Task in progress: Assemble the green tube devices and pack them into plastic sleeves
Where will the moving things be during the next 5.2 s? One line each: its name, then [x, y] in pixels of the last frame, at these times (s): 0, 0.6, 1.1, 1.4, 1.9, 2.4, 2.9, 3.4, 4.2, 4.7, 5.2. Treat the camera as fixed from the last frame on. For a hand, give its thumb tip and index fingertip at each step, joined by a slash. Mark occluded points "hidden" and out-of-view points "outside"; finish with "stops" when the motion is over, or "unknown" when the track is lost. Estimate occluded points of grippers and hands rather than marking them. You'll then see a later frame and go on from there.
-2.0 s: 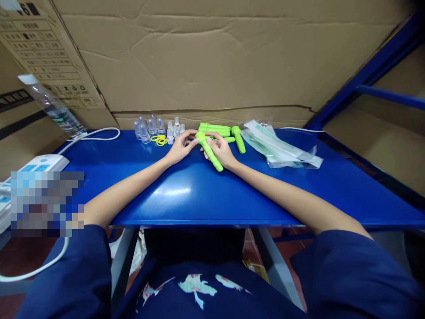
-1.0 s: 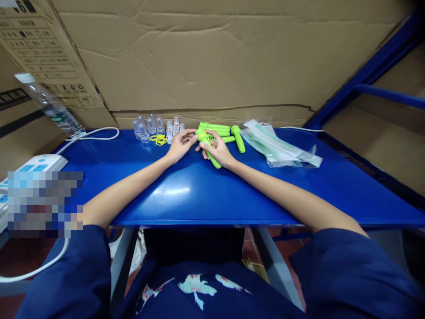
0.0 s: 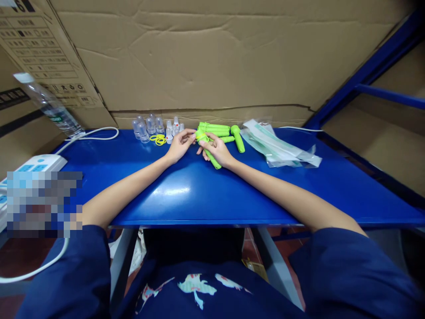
right hand: [199, 142]/[201, 136] [201, 138]/[200, 139] [197, 144]/[203, 137] [197, 144]/[203, 138] [195, 143]/[200, 141] [197, 139]/[201, 141] [198, 141]/[202, 140] [193, 148]/[197, 142] [199, 142]/[200, 128] [196, 143]/[207, 127] [200, 139]/[208, 126]

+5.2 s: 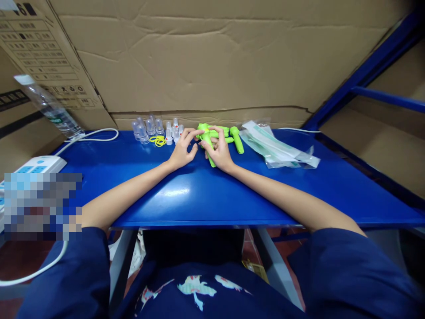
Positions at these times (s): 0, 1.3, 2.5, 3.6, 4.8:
green tube device: [209, 147] [202, 148] [191, 140] stops
yellow ring: [205, 134] [198, 134] [192, 129] [193, 134] [193, 134]
left hand: [195, 145]/[203, 133] [195, 134]/[194, 131] [188, 129]/[187, 129] [171, 121]/[173, 121] [163, 136]/[161, 138]
right hand: [199, 141]/[208, 127] [198, 147]/[198, 130] [189, 159]/[185, 143] [206, 142]/[201, 139] [240, 140]/[249, 133]

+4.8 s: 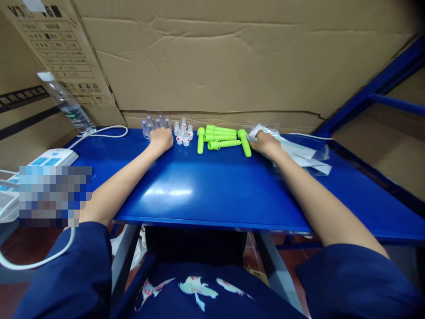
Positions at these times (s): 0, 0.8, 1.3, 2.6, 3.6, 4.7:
green tube device: [245, 143] [245, 143] [246, 143] [209, 142] [220, 156] [220, 156]
yellow ring: hidden [170, 140] [177, 116] [196, 132] [206, 139] [208, 141]
left hand: [170, 135]/[168, 137] [171, 126]/[169, 127] [177, 119]/[177, 117] [197, 129]/[202, 129] [209, 145]/[203, 140] [207, 140]/[204, 141]
right hand: [247, 143]/[256, 137] [244, 134]/[249, 135] [240, 140]/[248, 134] [210, 147]/[210, 139] [206, 145]/[203, 134] [210, 141]/[209, 141]

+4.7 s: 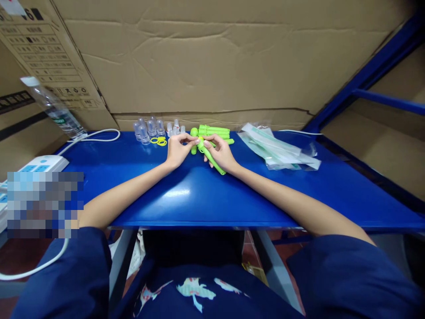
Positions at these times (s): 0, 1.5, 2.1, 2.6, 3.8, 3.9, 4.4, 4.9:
green tube device: [212, 157] [212, 155] [212, 156] [211, 157] [201, 147] [203, 146] [208, 145] [206, 147]
yellow ring: [201, 141] [203, 139] [205, 139] [205, 140] [198, 132] [200, 132] [205, 134] [204, 133]
left hand: [200, 141]/[197, 142] [206, 148]/[205, 134] [204, 149]/[207, 136] [204, 148]/[205, 138] [201, 138]/[194, 133] [200, 138]/[196, 133] [200, 140]/[199, 137] [204, 142]/[201, 134]
right hand: [202, 142]/[202, 141] [203, 141]/[203, 136] [206, 139]/[209, 140] [206, 140]/[207, 137] [196, 153]/[201, 129] [196, 154]/[201, 128] [199, 147]/[206, 132] [200, 150]/[204, 128]

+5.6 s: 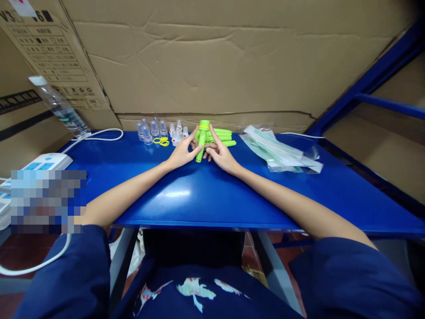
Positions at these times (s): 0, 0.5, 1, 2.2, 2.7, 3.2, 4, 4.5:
green tube device: [223, 144] [219, 146] [224, 144] [224, 144] [224, 144] [223, 144] [219, 146] [206, 155]
yellow ring: hidden hidden hidden hidden hidden hidden [180, 118] [198, 132]
left hand: [203, 147]/[203, 129] [197, 142]/[205, 140] [200, 145]/[205, 141] [200, 141]/[192, 142] [170, 128]/[167, 128] [167, 140]/[167, 140] [179, 124]/[180, 124] [197, 128]/[195, 132]
right hand: [204, 149]/[204, 126] [214, 141]/[211, 130] [225, 138]/[220, 135] [219, 147]/[219, 137] [215, 149]/[218, 143] [219, 149]/[216, 145] [213, 148]/[212, 144] [196, 156]/[203, 154]

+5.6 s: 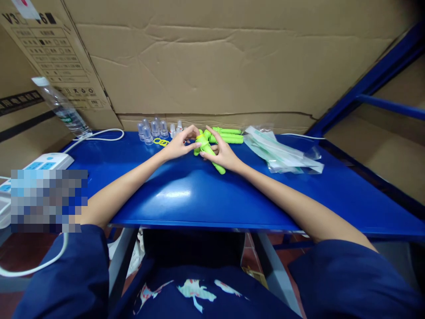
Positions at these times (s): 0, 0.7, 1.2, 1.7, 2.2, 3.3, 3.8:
yellow ring: [200, 134] [203, 137] [204, 137] [204, 137] [205, 138] stops
left hand: [204, 146]/[199, 140] [204, 140]/[204, 136] [205, 145]/[207, 137] [201, 141]/[203, 135] [201, 141]/[204, 136] [203, 139]/[204, 134] [204, 143]/[205, 143]
right hand: [199, 155]/[200, 133] [200, 153]/[201, 134] [199, 153]/[203, 134] [199, 151]/[204, 138] [199, 150]/[204, 142] [202, 149]/[208, 134] [202, 149]/[210, 141]

